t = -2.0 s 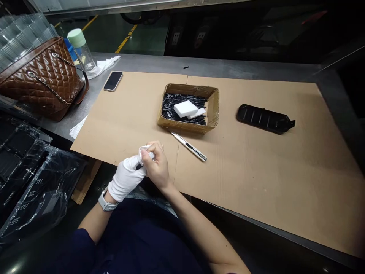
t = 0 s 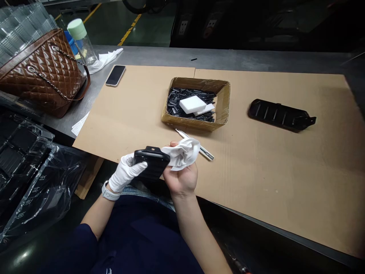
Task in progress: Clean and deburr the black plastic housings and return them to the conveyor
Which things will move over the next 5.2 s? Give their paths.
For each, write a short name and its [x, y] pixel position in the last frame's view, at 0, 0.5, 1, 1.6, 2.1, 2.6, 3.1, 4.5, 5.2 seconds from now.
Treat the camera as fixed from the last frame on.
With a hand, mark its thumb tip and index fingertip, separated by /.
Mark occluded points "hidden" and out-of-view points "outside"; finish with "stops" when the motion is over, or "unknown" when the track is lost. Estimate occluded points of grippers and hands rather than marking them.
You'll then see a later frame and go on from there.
black ribbed plastic housing: [152, 162] [149, 164] [148, 158] [146, 151] [144, 144] [141, 136] [148, 141] stops
white wiping cloth: [182, 153] [159, 155] [152, 159] [170, 143] [165, 134] [166, 114] [167, 98] stops
white square sponge block: [193, 104] [193, 104] [193, 104] [193, 104] [193, 104] [193, 101] [193, 98] [157, 125] [161, 128]
left hand: [148, 162]/[151, 153] [153, 164]/[153, 161] unknown
right hand: [184, 146]/[170, 145] [165, 147]/[154, 154] [154, 155]/[146, 146] [173, 144]/[158, 137] [137, 152]/[132, 146] unknown

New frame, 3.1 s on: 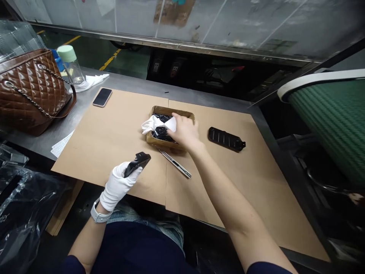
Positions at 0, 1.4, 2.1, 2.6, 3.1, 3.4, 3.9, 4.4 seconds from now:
black ribbed plastic housing: [137, 164] [139, 161] [138, 163] [136, 167] [132, 170] [132, 165] [127, 173] [119, 172]
white square sponge block: [171, 124] [147, 151] [151, 154] [144, 162] [145, 157] [145, 152] [136, 160] [133, 166]
left hand: [140, 168]/[141, 160] [141, 163]/[142, 166] [140, 164]/[143, 168] [140, 163]/[141, 169] [139, 169]/[139, 171] [134, 172]/[133, 173] [132, 175]/[131, 169] [123, 171]/[122, 166]
right hand: [167, 130]/[173, 115] [141, 164]/[139, 160] [143, 164]/[142, 160] [142, 162]/[140, 159] [141, 159]/[140, 156] [142, 156]/[141, 154] [139, 164]/[136, 156] [132, 169]/[128, 164]

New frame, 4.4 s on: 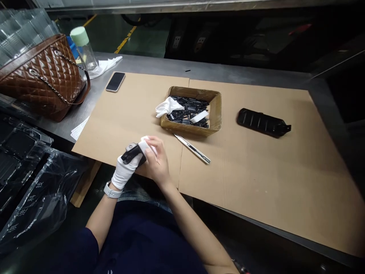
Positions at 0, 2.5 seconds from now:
black ribbed plastic housing: [133, 155] [144, 161]
white square sponge block: [146, 147] [154, 147]
left hand: [137, 154]/[136, 150] [145, 161]/[148, 163]
right hand: [145, 152]/[142, 147] [148, 162]/[143, 161]

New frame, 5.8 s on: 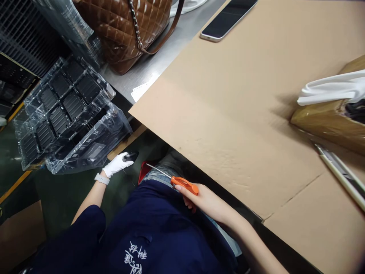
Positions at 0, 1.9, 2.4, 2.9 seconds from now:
black ribbed plastic housing: [131, 157] [193, 164] [286, 221] [248, 207]
orange air blow gun: [184, 184] hidden outside outside
left hand: [133, 161]/[133, 157] [255, 172]/[244, 164] [326, 221]/[273, 192] [269, 220]/[248, 194]

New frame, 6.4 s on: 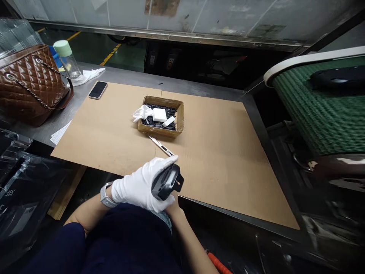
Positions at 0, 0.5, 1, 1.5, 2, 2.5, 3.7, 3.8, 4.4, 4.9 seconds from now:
black ribbed plastic housing: [167, 183] [162, 192] [154, 176] [151, 174] [200, 208] hidden hidden hidden hidden hidden
black ribbed plastic housing: [341, 80] [341, 80] [341, 80] [341, 80] [341, 80] [341, 80] [116, 129] [101, 134] [113, 147] [102, 141]
left hand: [172, 197]/[180, 156] [164, 209]/[184, 169] [157, 199]/[174, 163] [149, 161]/[159, 154] unknown

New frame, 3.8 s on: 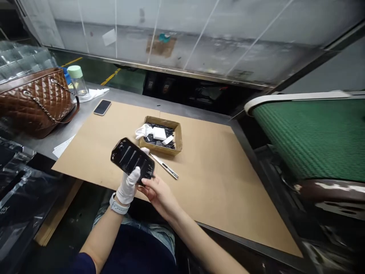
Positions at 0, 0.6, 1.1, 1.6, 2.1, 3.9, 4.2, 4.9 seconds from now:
black ribbed plastic housing: [133, 161] [137, 170] [128, 164] [119, 158] [119, 152] [134, 175] [137, 175] [139, 172]
silver utility knife: [165, 167] [165, 167] [165, 167] [165, 167] [165, 167] [139, 170] [141, 172] [136, 171]
left hand: [139, 163]/[142, 154] [134, 175]/[141, 173] [123, 167]/[133, 161] [101, 154]/[121, 149] [105, 154]/[122, 148] [134, 186]/[143, 178] [135, 185]/[143, 179] [134, 185]/[139, 179]
right hand: [142, 179]/[141, 171] [139, 181]/[142, 173] [140, 179]/[140, 172] [162, 148]/[163, 149] [147, 132]/[145, 130] [141, 177]/[138, 160] [142, 179]/[138, 164] [139, 175]/[132, 159]

